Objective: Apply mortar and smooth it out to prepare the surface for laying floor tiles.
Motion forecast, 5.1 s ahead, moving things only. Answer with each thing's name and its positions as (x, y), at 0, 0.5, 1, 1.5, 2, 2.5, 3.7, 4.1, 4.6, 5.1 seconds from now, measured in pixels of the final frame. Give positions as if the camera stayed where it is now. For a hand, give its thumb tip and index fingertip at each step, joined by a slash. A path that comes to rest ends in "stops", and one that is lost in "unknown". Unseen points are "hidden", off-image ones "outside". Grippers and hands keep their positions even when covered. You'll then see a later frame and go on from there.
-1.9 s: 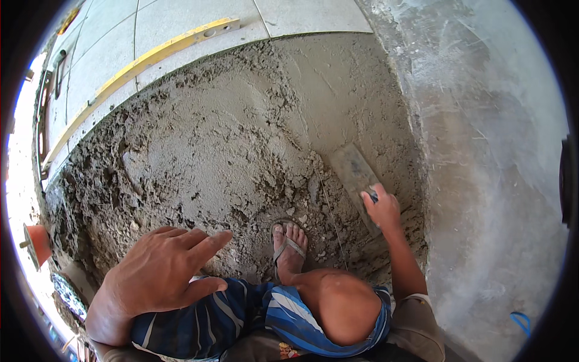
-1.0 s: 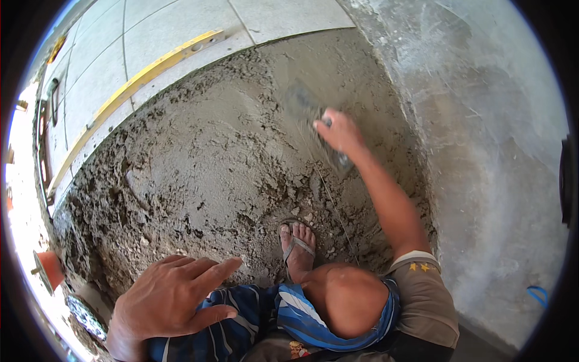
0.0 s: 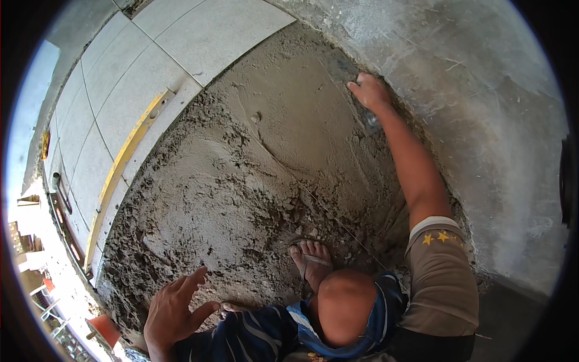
rectangular steel finishing trowel: (355, 89) (305, 159) (313, 74) (379, 173) (275, 152) (421, 208) (404, 162) (367, 128) (343, 72) (325, 98)
left hand: (223, 309)/(204, 270) (232, 307)/(219, 264) (218, 315)/(201, 274) (225, 329)/(206, 281) (231, 351)/(213, 304) (228, 346)/(214, 300) (230, 304)/(212, 261) (220, 313)/(204, 274) (221, 296)/(204, 259) (211, 285)/(197, 251)
right hand: (349, 85)/(358, 82) (307, 164)/(313, 151) (309, 68)/(315, 67) (380, 174)/(385, 168) (283, 162)/(290, 152) (421, 210)/(427, 205) (404, 168)/(409, 164) (373, 139)/(380, 130) (334, 67)/(342, 63) (325, 95)/(332, 92)

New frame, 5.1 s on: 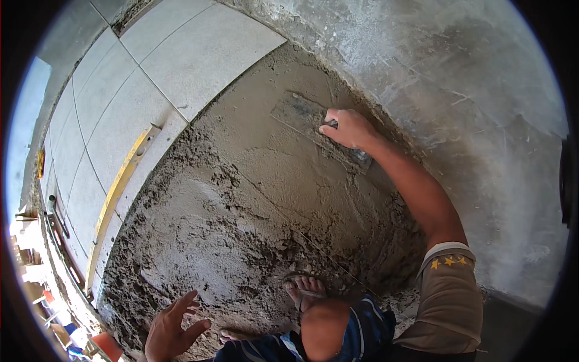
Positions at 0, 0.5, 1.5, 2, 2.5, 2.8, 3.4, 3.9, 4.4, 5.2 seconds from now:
rectangular steel finishing trowel: (322, 128) (342, 102) (332, 91) (308, 114) (304, 127) (297, 85) (304, 100) (294, 132) (383, 186) (381, 156)
left hand: (209, 326)/(194, 294) (198, 317)/(185, 288) (186, 316)/(174, 288) (182, 328)/(173, 303) (181, 331)/(172, 306) (182, 327)/(172, 301) (180, 352)/(167, 329) outside/(174, 341) outside/(174, 348) (182, 356)/(173, 333)
right hand: (323, 126)/(330, 120) (331, 97)/(340, 96) (325, 85)/(335, 81) (306, 105)/(318, 113) (309, 136)/(314, 123) (298, 91)/(305, 83) (297, 93)/(308, 98) (285, 131)/(296, 123) (379, 178)/(388, 178) (378, 153)/(386, 148)

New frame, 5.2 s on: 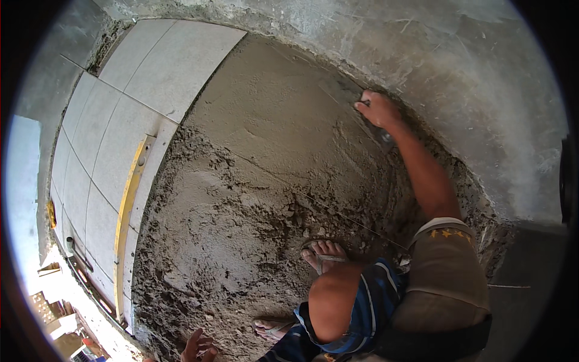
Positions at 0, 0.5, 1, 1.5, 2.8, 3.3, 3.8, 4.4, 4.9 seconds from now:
rectangular steel finishing trowel: (360, 107) (345, 113) (386, 180) (390, 183) (332, 133) (337, 181) (297, 140) (390, 206) (351, 198)
left hand: (213, 351)/(201, 330) (215, 341)/(199, 318) (217, 340)/(198, 313) (219, 334)/(202, 304) (225, 345)/(200, 315) (222, 344)/(200, 314) (221, 347)/(199, 318) (225, 343)/(202, 312) (227, 348)/(200, 316)
right hand: (356, 104)/(363, 99) (342, 111)/(349, 108) (388, 186)/(392, 182) (401, 169)/(398, 177) (341, 146)/(348, 133) (344, 182)/(348, 168) (299, 141)/(305, 130) (395, 196)/(397, 203) (353, 199)/(357, 192)

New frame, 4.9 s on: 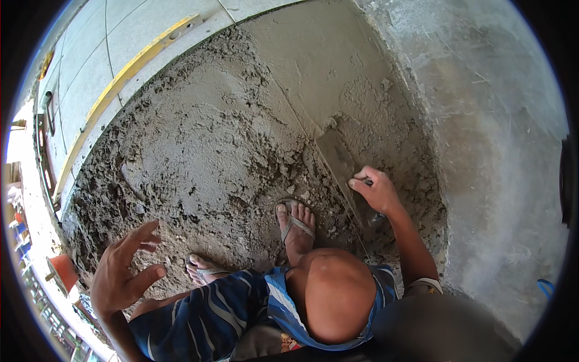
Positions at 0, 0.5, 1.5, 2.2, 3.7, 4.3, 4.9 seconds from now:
rectangular steel finishing trowel: (351, 180) (343, 175) (383, 170) (373, 103) (362, 64) (374, 163) (294, 64)
left hand: (170, 276)/(152, 223) (170, 279)/(152, 224) (159, 280)/(144, 227) (169, 272)/(152, 219) (173, 252)/(159, 204) (172, 257)/(159, 206) (173, 277)/(158, 219)
right hand: (353, 181)/(357, 178) (348, 178)/(356, 172) (383, 177)/(391, 171) (371, 100)/(380, 100) (361, 57)/(369, 58) (378, 167)/(384, 160) (283, 59)/(278, 63)

